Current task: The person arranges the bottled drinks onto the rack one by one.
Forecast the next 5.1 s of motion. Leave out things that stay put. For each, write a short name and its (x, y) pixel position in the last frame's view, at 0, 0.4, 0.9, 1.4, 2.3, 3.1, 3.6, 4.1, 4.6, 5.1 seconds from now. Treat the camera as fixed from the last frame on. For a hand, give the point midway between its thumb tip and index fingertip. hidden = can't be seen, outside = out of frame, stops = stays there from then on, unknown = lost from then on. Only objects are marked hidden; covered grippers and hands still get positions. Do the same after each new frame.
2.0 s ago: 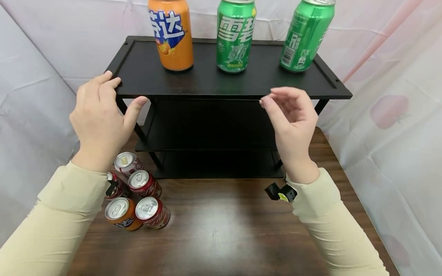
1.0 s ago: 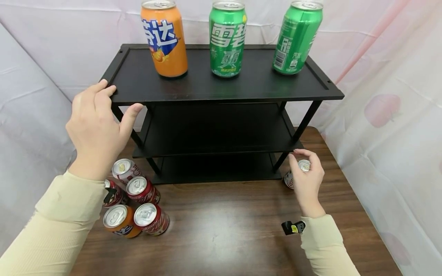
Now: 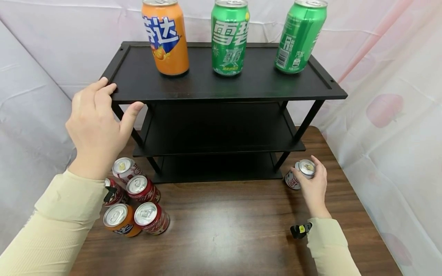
right hand: (303, 162) (304, 163) (302, 165) (301, 167) (301, 168) (302, 170) (302, 171) stops

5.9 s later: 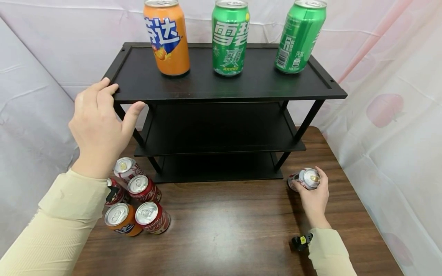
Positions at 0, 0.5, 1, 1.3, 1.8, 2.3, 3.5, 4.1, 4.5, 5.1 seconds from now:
silver Coca-Cola can: (304, 179) (307, 179) (311, 176) (314, 175) (319, 172) (322, 167) (316, 148) (304, 138) (299, 133) (295, 129)

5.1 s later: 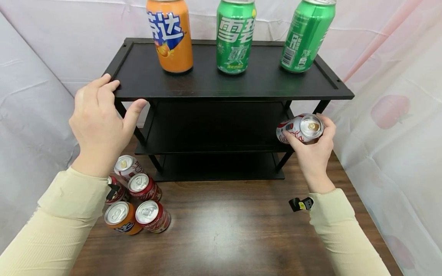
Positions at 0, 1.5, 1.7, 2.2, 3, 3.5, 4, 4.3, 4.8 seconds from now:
silver Coca-Cola can: (299, 130) (289, 120) stops
left hand: (125, 92) (125, 91) (125, 91) (125, 91) (124, 90) (126, 90) (120, 94) (117, 99) (113, 110)
right hand: (301, 123) (292, 109) (292, 109) (294, 106) (297, 109) (297, 111) (315, 107) (326, 105) (340, 89)

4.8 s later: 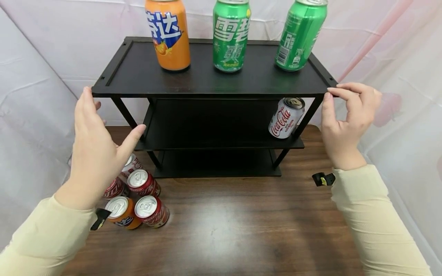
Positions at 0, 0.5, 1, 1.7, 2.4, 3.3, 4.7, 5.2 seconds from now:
left hand: (113, 106) (136, 139) (153, 171) (160, 190) (169, 199) (159, 208) (160, 214) (159, 216)

